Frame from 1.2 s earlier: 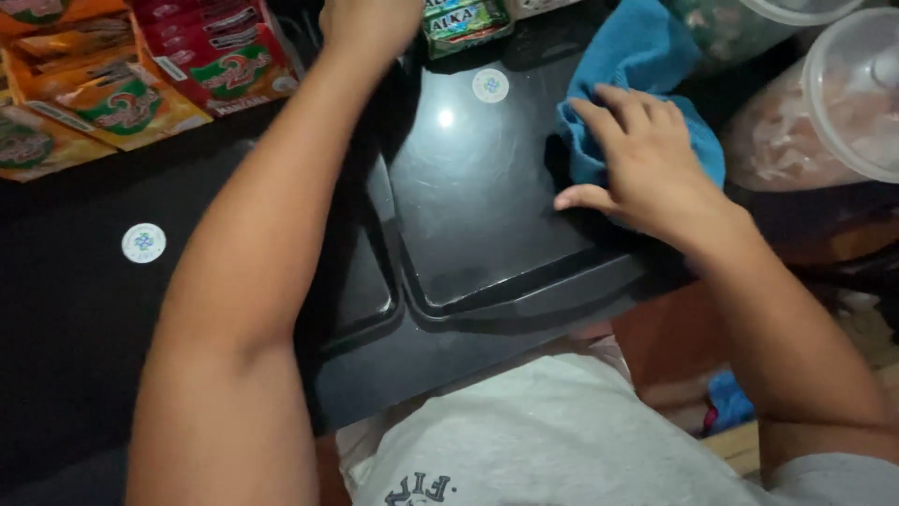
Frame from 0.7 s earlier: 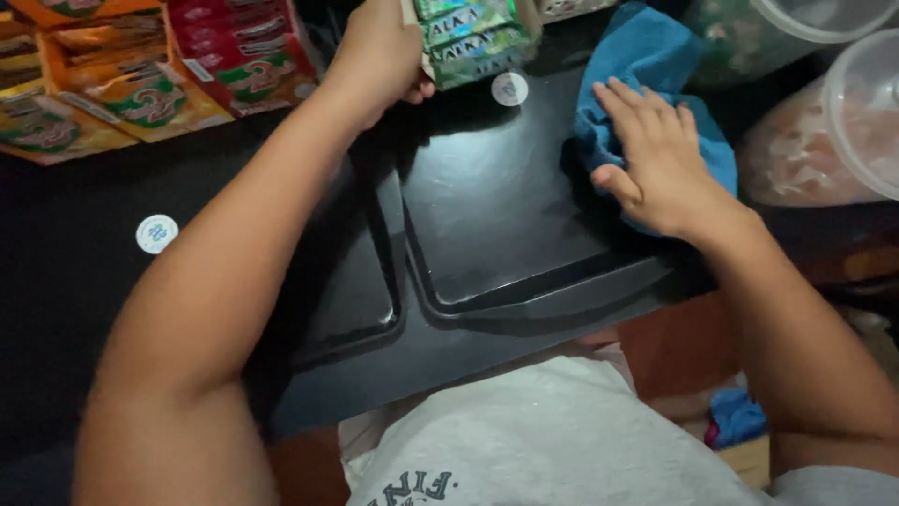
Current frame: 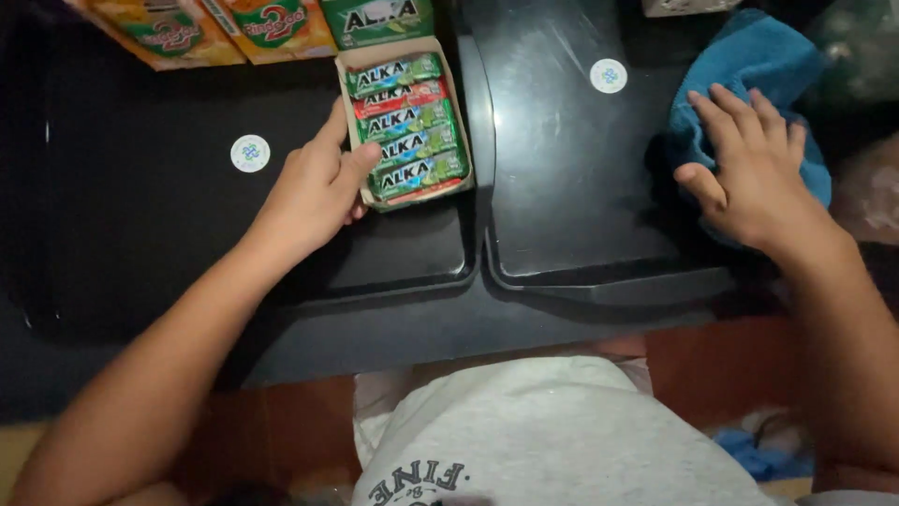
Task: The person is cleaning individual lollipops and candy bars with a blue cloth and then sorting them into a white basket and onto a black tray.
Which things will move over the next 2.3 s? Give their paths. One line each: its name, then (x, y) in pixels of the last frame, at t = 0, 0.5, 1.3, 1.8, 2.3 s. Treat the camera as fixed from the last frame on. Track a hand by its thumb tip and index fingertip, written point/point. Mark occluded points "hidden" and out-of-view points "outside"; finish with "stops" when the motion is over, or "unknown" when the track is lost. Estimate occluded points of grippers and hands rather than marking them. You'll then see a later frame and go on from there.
white basket of lollipops: (688, 7) (585, 36) (355, 101) (194, 127) (243, 114)
left hand: (373, 146)/(366, 87) (402, 295)/(407, 264) (388, 300)/(419, 281) (376, 302)/(414, 284) (386, 273)/(424, 266)

